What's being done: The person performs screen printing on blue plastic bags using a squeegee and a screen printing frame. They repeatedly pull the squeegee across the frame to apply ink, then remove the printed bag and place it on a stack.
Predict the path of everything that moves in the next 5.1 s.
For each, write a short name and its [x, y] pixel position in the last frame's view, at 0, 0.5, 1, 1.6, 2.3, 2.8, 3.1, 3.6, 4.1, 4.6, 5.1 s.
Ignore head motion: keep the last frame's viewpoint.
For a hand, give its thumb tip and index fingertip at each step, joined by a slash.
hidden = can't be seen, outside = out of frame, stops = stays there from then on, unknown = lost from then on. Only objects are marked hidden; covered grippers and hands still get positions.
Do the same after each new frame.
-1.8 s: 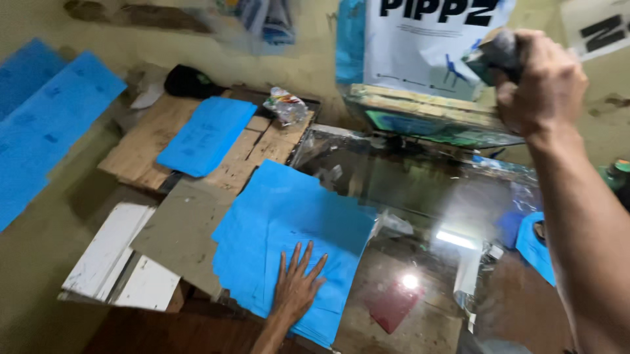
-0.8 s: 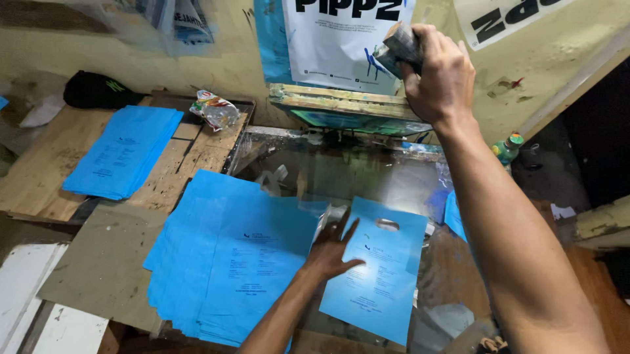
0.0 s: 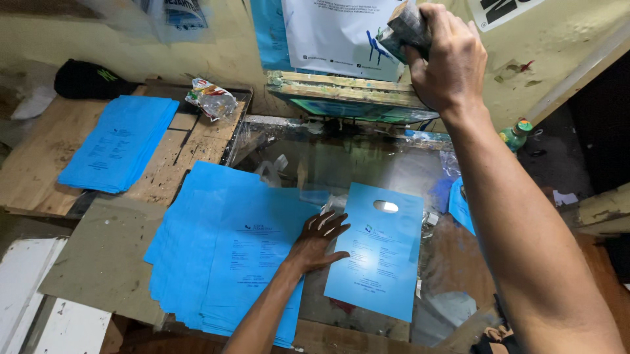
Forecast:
ink-stained squeegee: [404, 31] [405, 32] [393, 90] [380, 141] [368, 225] [366, 230] [370, 189] [398, 50] [398, 42] [404, 35] [391, 32]
wooden screen printing frame: [349, 98] [349, 98] [338, 131] [346, 190] [344, 187] [343, 189] [344, 186] [343, 98] [353, 103] [357, 97] [344, 94]
blue plastic bag: [375, 251] [375, 250] [369, 259] [369, 259] [369, 259] [369, 259] [369, 259] [372, 248] [244, 232] [154, 209] [154, 209]
blue plastic bag: hidden hidden hidden hidden hidden hidden hidden hidden hidden [261, 271] [370, 253]
left hand: [349, 261]/[350, 229] [348, 260]/[350, 228] [307, 190]/[321, 176] [322, 248]/[329, 254] [315, 255]/[326, 256] [317, 252]/[325, 260] [313, 247]/[323, 252] [366, 209]/[357, 186] [201, 207]/[198, 200] [292, 287]/[293, 259] [419, 306]/[411, 262]
right hand: [410, 56]/[423, 22] [410, 55]/[425, 21] [401, 104]/[405, 82] [388, 150]/[381, 141] [375, 234]/[371, 217] [372, 239]/[369, 223] [376, 197]/[372, 178] [403, 75]/[411, 41] [407, 67]/[415, 29] [414, 61]/[424, 24] [402, 55]/[409, 17]

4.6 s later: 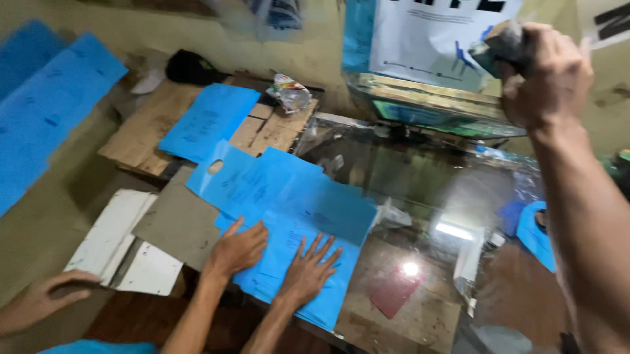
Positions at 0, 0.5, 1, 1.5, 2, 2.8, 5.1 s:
ink-stained squeegee: [500, 49] [488, 45] [493, 50] [492, 53] [495, 50] [433, 186] hidden
wooden screen printing frame: [438, 106] [427, 101] [431, 106] [431, 103] [431, 105] [403, 196] hidden
blue plastic bag: [313, 258] [426, 260] [427, 263] [428, 260] [429, 259] [205, 209] [205, 209]
left hand: [339, 278]/[343, 253] [469, 326]/[467, 279] [399, 272]/[407, 245] [399, 271]/[406, 242] [394, 260]/[403, 224] [371, 250]/[376, 258] [330, 297]/[335, 265]
right hand: [506, 76]/[524, 40] [495, 69]/[511, 32] [499, 69]/[518, 35] [498, 69]/[525, 42] [501, 73]/[519, 42] [440, 196]/[440, 180] unknown

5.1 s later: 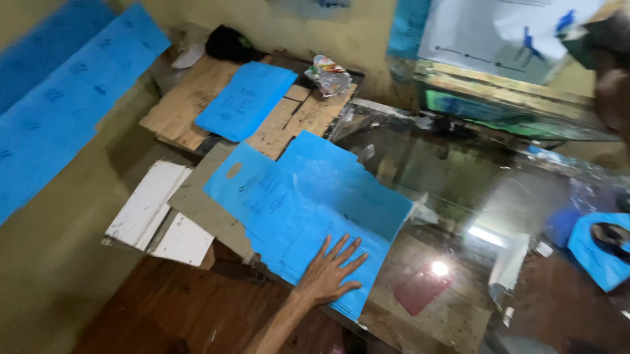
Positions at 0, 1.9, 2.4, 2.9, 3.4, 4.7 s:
ink-stained squeegee: hidden hidden hidden hidden [516, 170] [471, 205]
wooden screen printing frame: hidden hidden hidden hidden [463, 166] [446, 189]
blue plastic bag: [335, 251] [465, 256] [465, 255] [467, 255] [461, 274] [461, 274]
left hand: [360, 286]/[367, 255] [434, 263]/[443, 233] [434, 262]/[442, 231] [432, 255]/[442, 225] [413, 201]/[429, 199] [403, 244]/[405, 251]

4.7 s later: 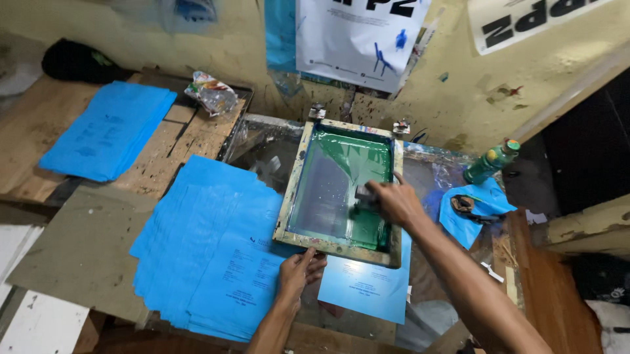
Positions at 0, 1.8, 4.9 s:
ink-stained squeegee: [366, 202] [426, 49] hidden
wooden screen printing frame: [343, 192] [371, 107] hidden
blue plastic bag: hidden [259, 264] [374, 240]
left hand: [315, 254]/[319, 260] [266, 278]/[275, 255] [351, 262]/[352, 230]
right hand: [377, 205]/[369, 194] [440, 64]/[434, 43] unknown

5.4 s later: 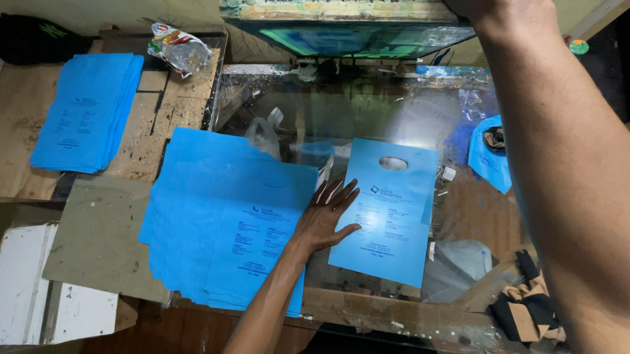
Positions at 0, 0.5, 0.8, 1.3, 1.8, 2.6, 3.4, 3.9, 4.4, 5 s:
ink-stained squeegee: hidden outside [407, 108] [385, 93] [385, 160] [376, 171] outside outside outside outside
wooden screen printing frame: hidden [333, 33] [343, 139] [354, 150] [348, 146] [349, 142] [342, 30] [357, 31] [368, 33] [345, 30]
blue plastic bag: [384, 212] [363, 253] [363, 253] [363, 253] [363, 253] [363, 253] [386, 222] [183, 220] [132, 261] [132, 261]
blue plastic bag: hidden hidden hidden hidden hidden hidden hidden hidden [265, 255] [377, 220]
left hand: [363, 231]/[362, 195] [297, 163]/[319, 131] [315, 200]/[324, 183] [322, 216]/[329, 219] [322, 219]/[320, 226] [322, 222]/[331, 224] [369, 176]/[371, 162] [121, 245]/[128, 242] [295, 288]/[295, 256] [421, 271]/[412, 234]

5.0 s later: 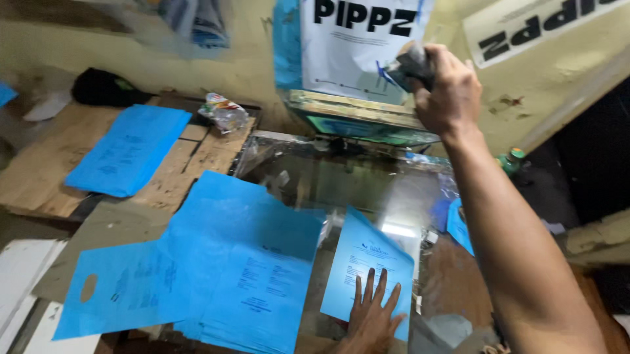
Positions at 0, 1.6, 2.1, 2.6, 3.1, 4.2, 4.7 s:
ink-stained squeegee: [408, 67] [408, 78] [410, 161] [372, 213] [373, 244] [416, 65] hidden
wooden screen printing frame: [362, 118] [360, 119] [355, 195] [353, 200] [351, 201] [359, 114] hidden
blue plastic bag: [369, 275] [380, 264] [376, 280] [376, 280] [376, 280] [357, 239] [111, 185]
left hand: [408, 324]/[401, 289] [353, 270]/[355, 241] [326, 250]/[323, 249] [322, 261]/[328, 271] [323, 266]/[327, 275] [315, 216]/[320, 213] [70, 197]/[57, 213]
right hand: [413, 87]/[426, 57] [413, 86]/[432, 78] [412, 183]/[417, 161] [379, 223]/[375, 210] [377, 252]/[376, 236] [394, 75]/[397, 39] unknown

